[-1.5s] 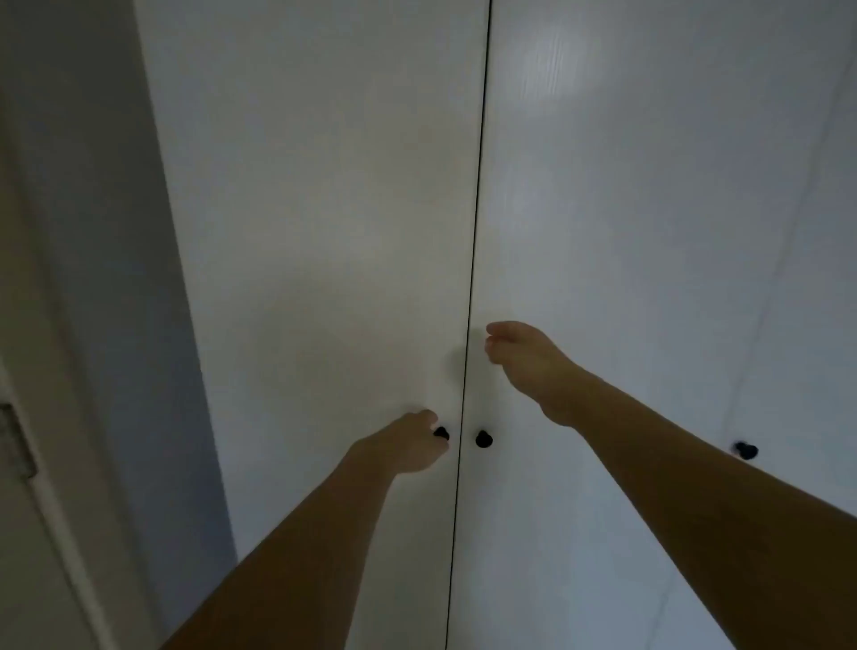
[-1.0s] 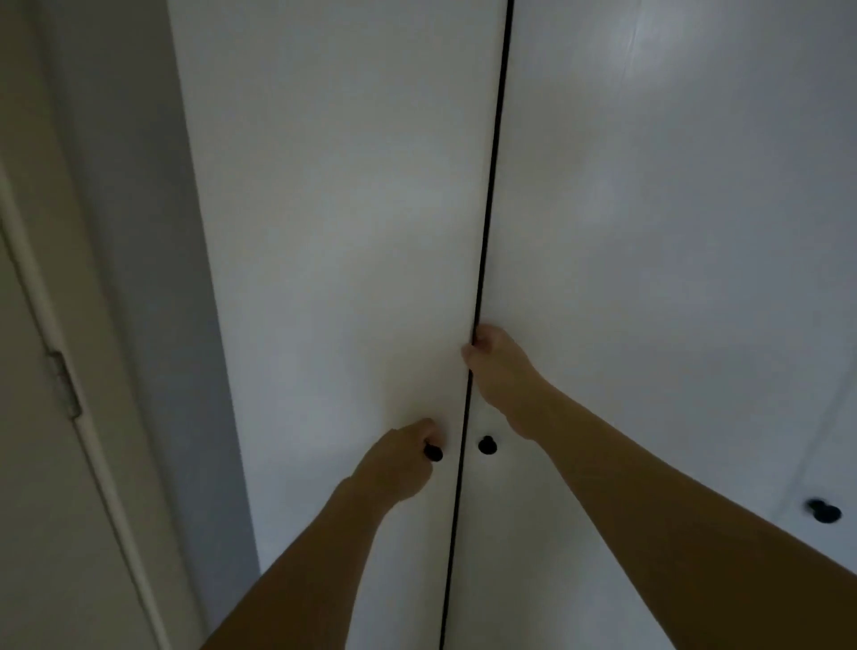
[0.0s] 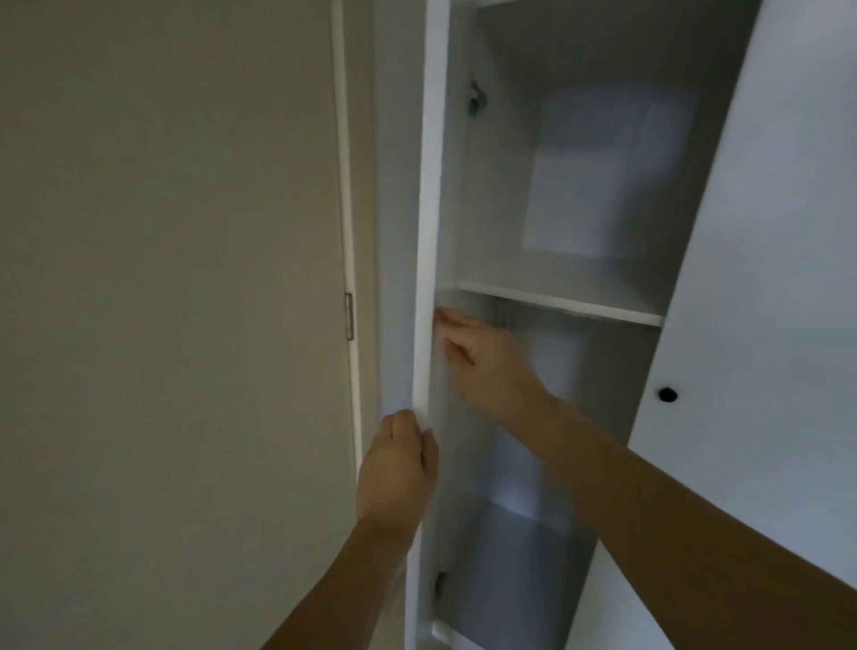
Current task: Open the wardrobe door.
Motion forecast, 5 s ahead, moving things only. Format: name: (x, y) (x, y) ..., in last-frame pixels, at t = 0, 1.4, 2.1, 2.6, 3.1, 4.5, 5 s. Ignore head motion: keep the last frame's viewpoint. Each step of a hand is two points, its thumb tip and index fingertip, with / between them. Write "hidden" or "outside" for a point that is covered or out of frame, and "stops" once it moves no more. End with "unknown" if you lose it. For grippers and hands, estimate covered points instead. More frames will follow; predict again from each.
white wardrobe door: (434, 302) (415, 290) (415, 290) (415, 290) hidden hidden hidden
white wardrobe door: (763, 322) (763, 322) (786, 249) outside outside outside outside
left hand: (425, 430)/(415, 437) (600, 347)/(584, 332) (668, 360)/(655, 374) (849, 505)/(806, 511) outside outside unknown
right hand: (446, 340)/(433, 322) (644, 269)/(635, 229) (682, 293)/(681, 273) outside outside unknown

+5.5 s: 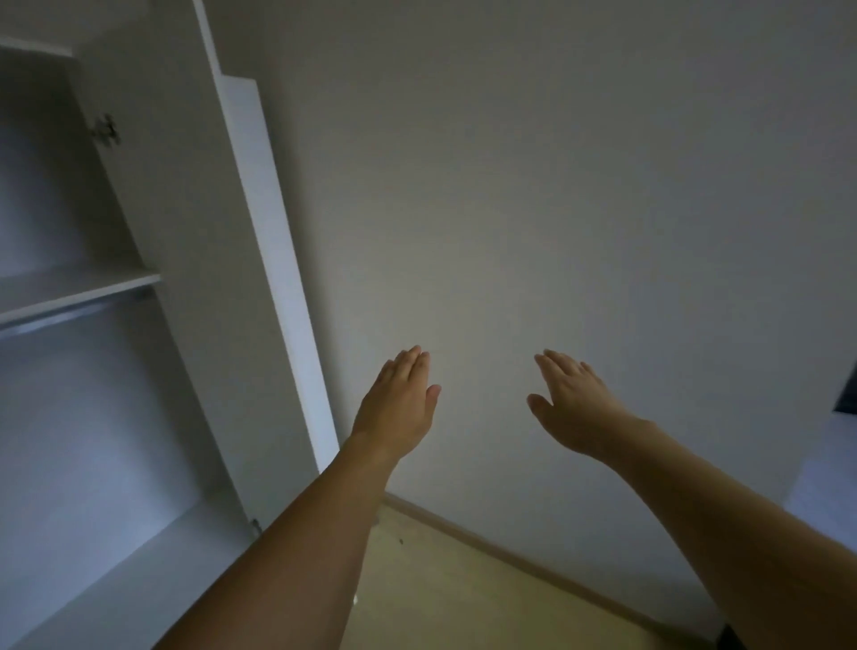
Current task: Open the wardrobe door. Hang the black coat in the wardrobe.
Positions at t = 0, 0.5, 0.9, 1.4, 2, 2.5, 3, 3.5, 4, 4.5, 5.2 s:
left hand: (434, 379)/(422, 346) (568, 423)/(543, 384) (840, 524)/(769, 458) outside outside outside outside unknown
right hand: (530, 388)/(538, 345) (694, 447)/(694, 389) outside outside outside unknown

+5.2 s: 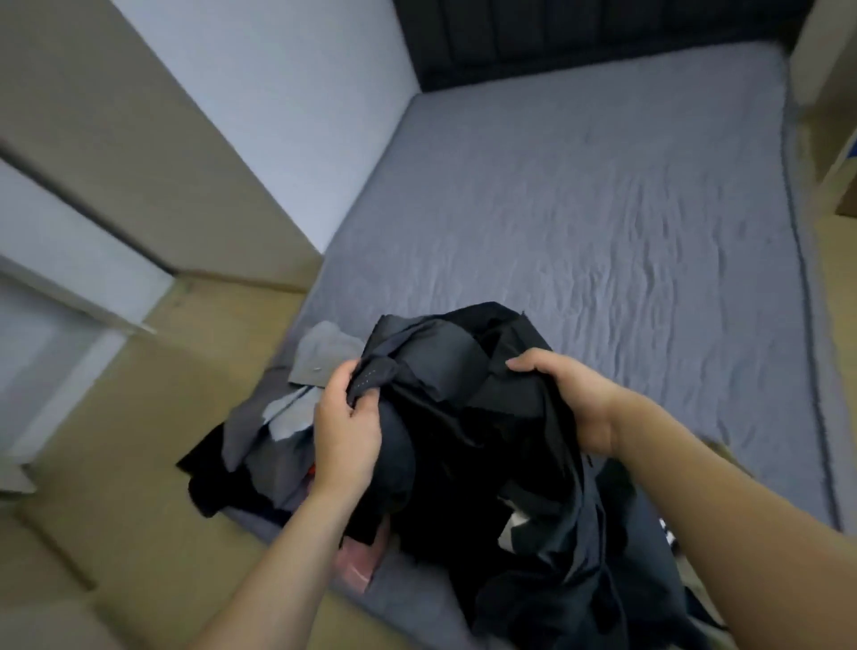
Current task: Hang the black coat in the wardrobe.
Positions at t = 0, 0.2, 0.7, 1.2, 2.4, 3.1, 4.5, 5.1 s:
black coat: (502, 469) (310, 436) outside outside outside outside outside outside
left hand: (373, 384)/(376, 360) (64, 331)/(38, 296) outside outside outside outside outside outside
right hand: (507, 376)/(488, 393) (223, 312)/(232, 342) outside outside outside outside outside outside

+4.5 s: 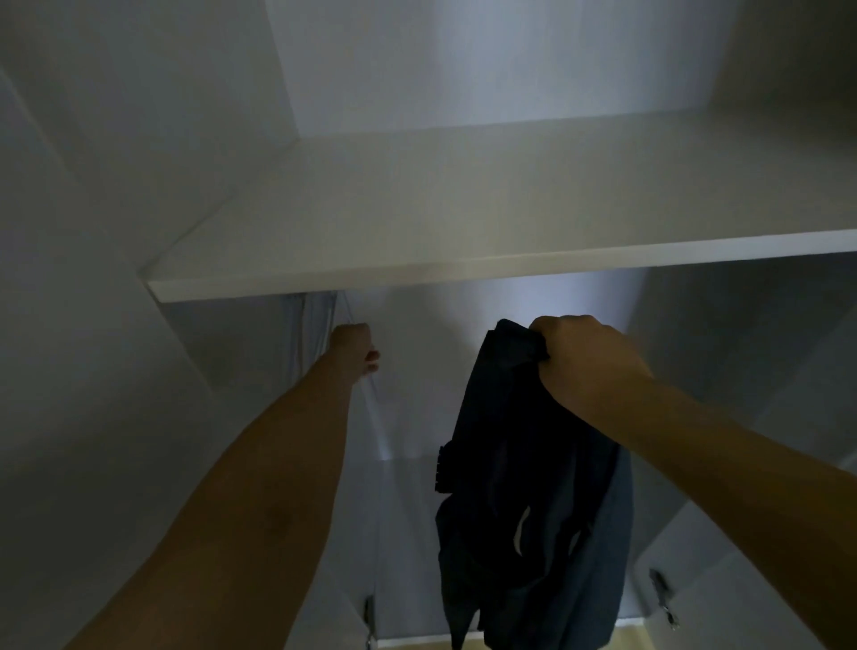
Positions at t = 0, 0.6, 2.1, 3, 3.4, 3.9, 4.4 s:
black coat: (536, 489) (560, 528) outside outside outside outside outside
white wire hanger: (364, 369) (392, 377) outside outside outside outside outside
left hand: (361, 328)/(362, 332) (373, 415)/(385, 438) outside outside outside outside/(780, 593) (782, 576)/(757, 585)
right hand: (542, 345)/(539, 347) (622, 372)/(606, 354) outside outside outside outside outside

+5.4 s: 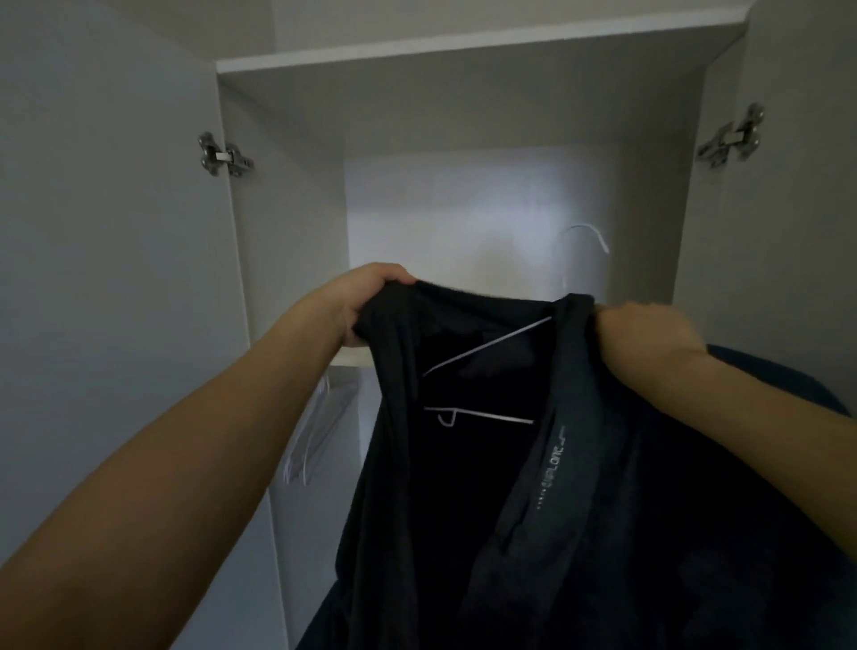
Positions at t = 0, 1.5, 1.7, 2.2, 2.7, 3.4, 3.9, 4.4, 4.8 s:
black coat: (562, 489) (532, 445) (526, 450) (515, 465) (517, 475) (487, 474) (512, 472) (534, 494) (547, 487)
white wire hanger: (536, 348) (539, 267) (551, 271) (554, 281) (542, 286) (537, 284) (570, 283) (572, 299) (603, 315)
left hand: (420, 286)/(425, 306) (496, 297)/(506, 304) (508, 303)/(509, 306) (512, 315)/(509, 315) (485, 313)/(484, 310) (496, 530)/(460, 480) (459, 448)/(472, 418) (523, 497)/(491, 474) (477, 405)/(492, 401)
right hand: (609, 322)/(605, 323) (510, 348)/(552, 310) (500, 348)/(551, 310) (504, 350)/(555, 318) (542, 327)/(550, 339) (516, 311)/(524, 313) (538, 316)/(542, 314) (540, 328)/(547, 327) (592, 365)/(570, 306)

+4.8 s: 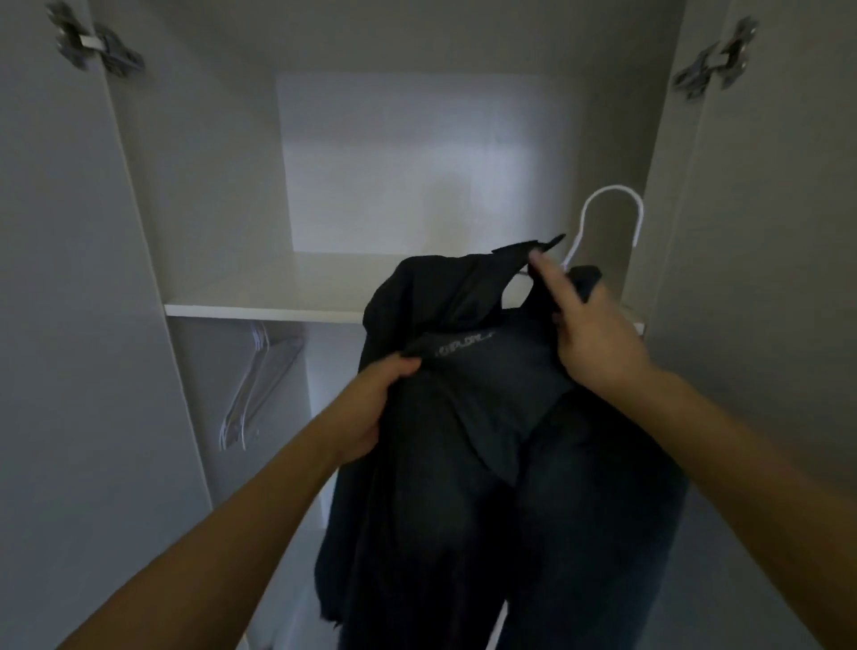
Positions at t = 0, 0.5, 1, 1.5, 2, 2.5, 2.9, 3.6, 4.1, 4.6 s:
black coat: (502, 449) (451, 489) (464, 498) (466, 487) (461, 496) (442, 535) (425, 568) (486, 583) (486, 557) (433, 561)
white wire hanger: (569, 261) (512, 325) (484, 309) (498, 315) (488, 314) (515, 356) (553, 429) (507, 429) (540, 429) (503, 429)
left hand: (428, 363)/(444, 358) (440, 338)/(460, 343) (444, 378)/(453, 360) (423, 365)/(467, 348) (442, 424)/(420, 366) (357, 511)/(363, 507) (368, 443)/(389, 418) (460, 448)/(462, 424) (364, 439)/(375, 438) (434, 425)/(455, 392)
right hand: (553, 317)/(534, 250) (479, 386)/(477, 327) (455, 391)/(469, 303) (463, 376)/(477, 309) (489, 343)/(470, 354) (496, 383)/(484, 385) (532, 483)/(513, 475) (466, 477)/(471, 478) (482, 494)/(494, 473) (482, 466)/(478, 475)

